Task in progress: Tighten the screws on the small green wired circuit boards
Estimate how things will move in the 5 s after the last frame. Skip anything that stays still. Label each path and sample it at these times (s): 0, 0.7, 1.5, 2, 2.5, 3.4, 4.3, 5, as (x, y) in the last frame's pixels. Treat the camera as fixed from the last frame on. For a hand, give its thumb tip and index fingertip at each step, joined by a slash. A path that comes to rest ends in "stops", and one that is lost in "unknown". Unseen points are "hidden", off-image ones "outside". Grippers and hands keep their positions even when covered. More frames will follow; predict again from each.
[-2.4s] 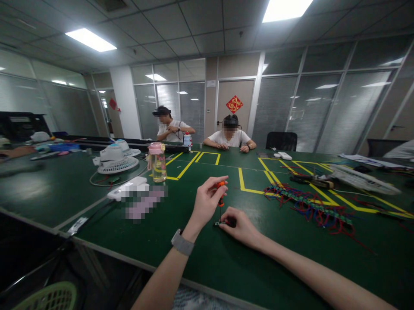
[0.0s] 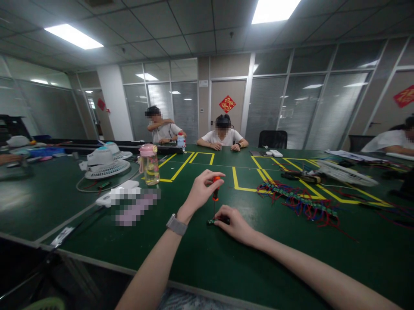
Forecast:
left hand: (223, 181)/(226, 177) (216, 180)/(218, 177) (218, 183)/(219, 179) (215, 181)/(220, 174) (218, 183)/(221, 176) (216, 182)/(222, 175) (218, 183)/(222, 174) (215, 181)/(217, 173)

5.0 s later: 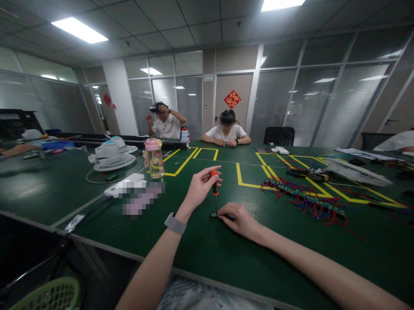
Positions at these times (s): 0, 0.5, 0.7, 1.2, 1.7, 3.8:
orange and black screwdriver: (215, 189) (196, 177) (203, 207) (203, 211) stops
small green wired circuit board: (217, 215) (217, 215) (216, 215) (218, 213) (217, 211) (372, 249)
left hand: (220, 175)/(221, 167) (208, 176)/(208, 172) (216, 219)/(215, 209) (215, 217)/(215, 214) stops
right hand: (222, 217)/(217, 218) (222, 217)/(217, 217) (221, 217)/(218, 219) (224, 213)/(221, 216) (217, 211)/(219, 213) (383, 261)/(389, 255)

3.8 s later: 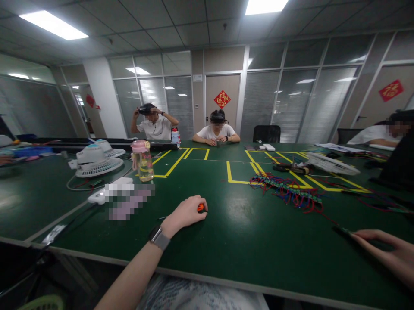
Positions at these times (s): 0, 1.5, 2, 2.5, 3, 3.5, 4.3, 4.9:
small green wired circuit board: (343, 231) hidden hidden (322, 203) stops

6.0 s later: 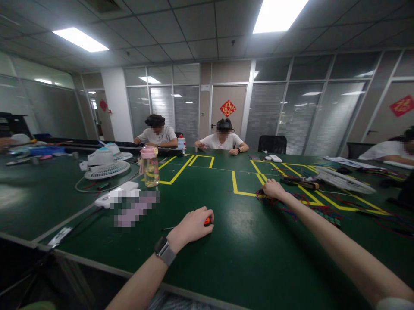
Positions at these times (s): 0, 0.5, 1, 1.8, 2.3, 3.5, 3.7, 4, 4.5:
orange and black screwdriver: (200, 222) (200, 222) (200, 222) (200, 223) (202, 177) hidden hidden (221, 198) (216, 204)
small green wired circuit board: (263, 192) (263, 191) (255, 189) (224, 189) (213, 228) (215, 227) stops
left hand: (212, 227)/(212, 225) (212, 227)/(212, 224) (212, 227)/(212, 224) (212, 225)/(212, 224) (207, 172)/(212, 171) (209, 182)/(213, 192) (209, 183)/(213, 192) (220, 184)/(226, 186) (222, 187)/(225, 188)
right hand: (264, 188)/(264, 190) (268, 190)/(261, 189) (256, 188)/(253, 188) (228, 190)/(226, 192) (218, 232)/(214, 234) (217, 233)/(217, 232) (217, 233)/(216, 231) (217, 233)/(217, 230) (219, 233)/(213, 229)

